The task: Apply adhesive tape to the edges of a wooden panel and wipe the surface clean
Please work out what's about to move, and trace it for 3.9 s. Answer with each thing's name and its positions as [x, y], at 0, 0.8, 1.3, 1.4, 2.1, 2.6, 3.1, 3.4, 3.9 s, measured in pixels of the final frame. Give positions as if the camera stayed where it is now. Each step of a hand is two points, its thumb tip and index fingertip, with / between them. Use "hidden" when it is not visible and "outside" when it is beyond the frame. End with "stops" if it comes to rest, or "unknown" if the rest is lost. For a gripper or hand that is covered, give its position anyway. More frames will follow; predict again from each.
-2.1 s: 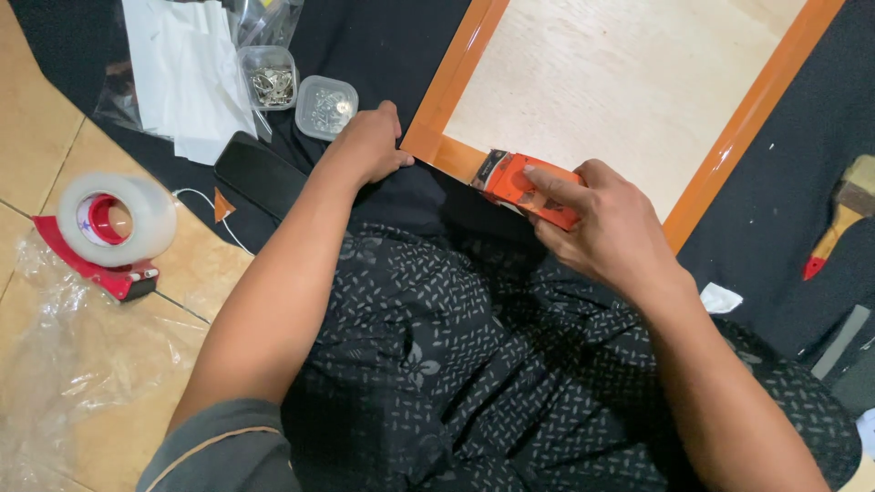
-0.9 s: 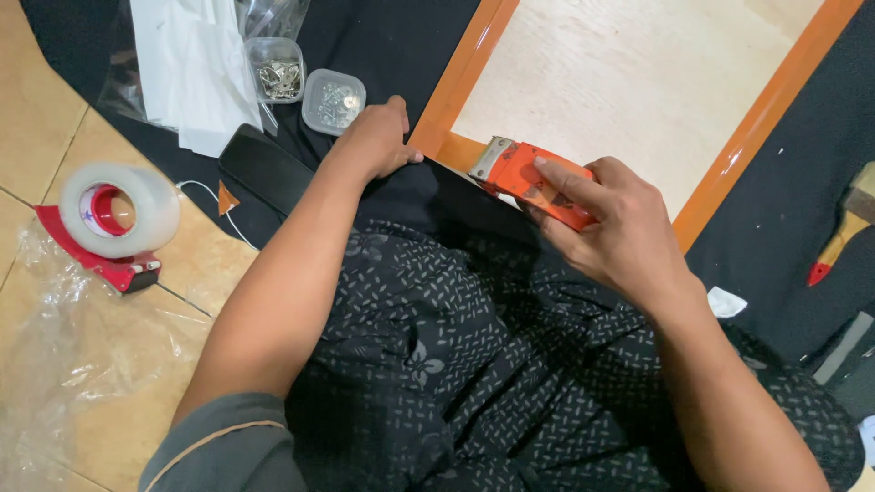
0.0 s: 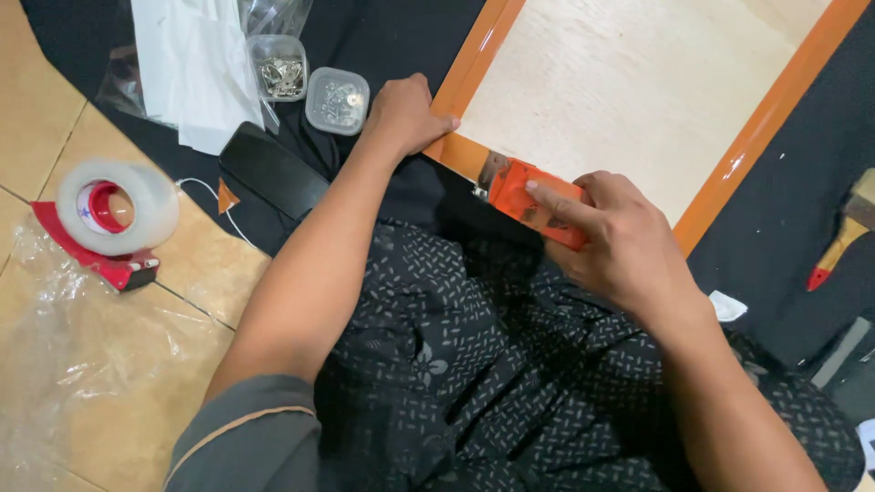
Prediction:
orange tape dispenser with brown tape: [543, 202] [515, 221] [516, 223] [516, 222] [517, 233] [518, 263] [675, 278] [747, 277] [750, 275]
left hand: [450, 123]/[422, 108] [452, 118]/[424, 111] [442, 112]/[419, 115] [442, 111]/[418, 115] [436, 106]/[415, 111] [435, 106]/[413, 112] [500, 151]/[480, 199] [548, 183]/[550, 223] [526, 172]/[521, 177]
right hand: [550, 241]/[534, 189] [536, 267]/[495, 211] [535, 274]/[499, 218] [533, 274]/[499, 219] [511, 280]/[481, 241] [521, 325]/[478, 270] [709, 347]/[690, 261] [767, 342]/[765, 252] [772, 335]/[761, 250]

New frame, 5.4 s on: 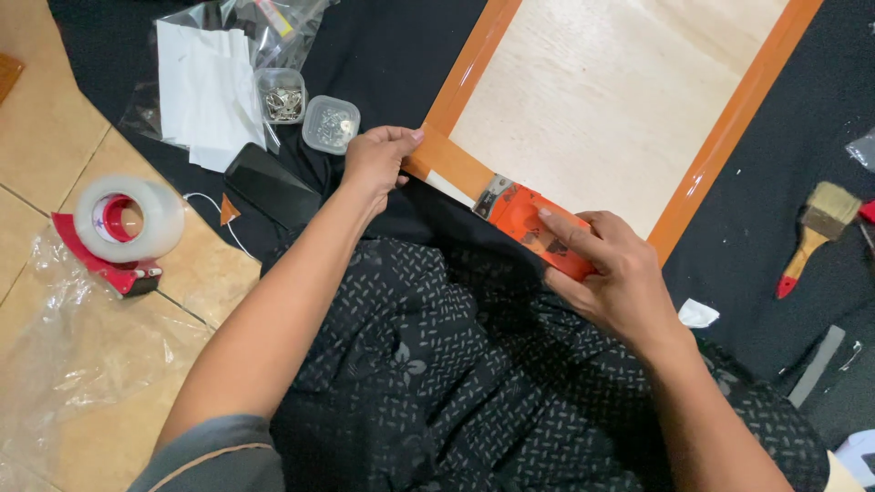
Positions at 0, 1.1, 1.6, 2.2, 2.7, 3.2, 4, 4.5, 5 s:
orange tape dispenser with brown tape: [541, 228] [533, 227] [532, 224] [529, 223] stops
left hand: [422, 134]/[415, 139] [416, 160]/[414, 134] stops
right hand: [547, 265]/[544, 215] [539, 263]/[530, 217] [540, 257]/[527, 210] [538, 257]/[524, 210] [537, 257]/[523, 212] stops

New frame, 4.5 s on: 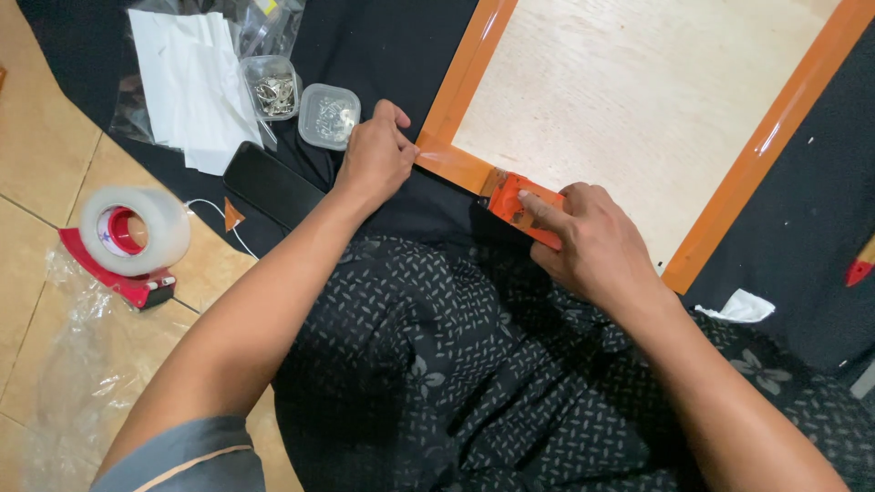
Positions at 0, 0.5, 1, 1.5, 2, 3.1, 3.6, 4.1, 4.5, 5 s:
orange tape dispenser with brown tape: [532, 209] [530, 204] [527, 204] [565, 223] [622, 239] [621, 240] [619, 236] [609, 235] stops
left hand: [409, 150]/[402, 129] [410, 151]/[401, 129] [408, 154]/[397, 129] [432, 245]/[424, 140] [439, 233]/[427, 140] [432, 234]/[404, 155] [449, 215]/[417, 129] [433, 230]/[404, 163] [422, 235]/[414, 155] [426, 233]/[429, 140]

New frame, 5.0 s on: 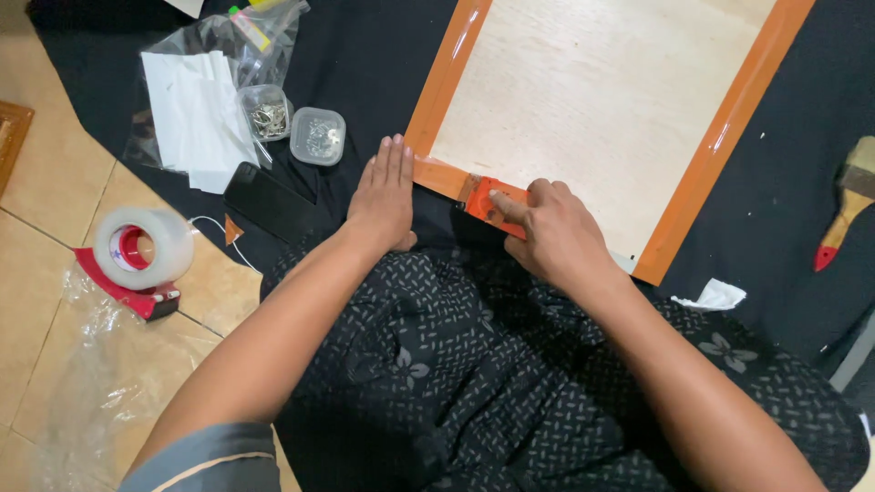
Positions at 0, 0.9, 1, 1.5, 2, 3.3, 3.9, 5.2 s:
orange tape dispenser with brown tape: [503, 206] [287, 314] [287, 314] [287, 314] [419, 221] [696, 315] [699, 312] [711, 314]
wooden panel with taped edges: [600, 90] [580, 49] [557, 44] [514, 58] [516, 116] stops
left hand: [409, 235]/[406, 147] [461, 265]/[456, 170] [452, 261]/[436, 165] [432, 251]/[413, 150] [435, 250]/[435, 146] [425, 242]/[427, 139] stops
right hand: [512, 241]/[495, 195] [666, 186]/[701, 218] [646, 183]/[682, 212] [552, 185]/[609, 152] [474, 209]/[458, 169] [769, 350]/[727, 291] [763, 337]/[714, 285] [758, 341]/[710, 291]

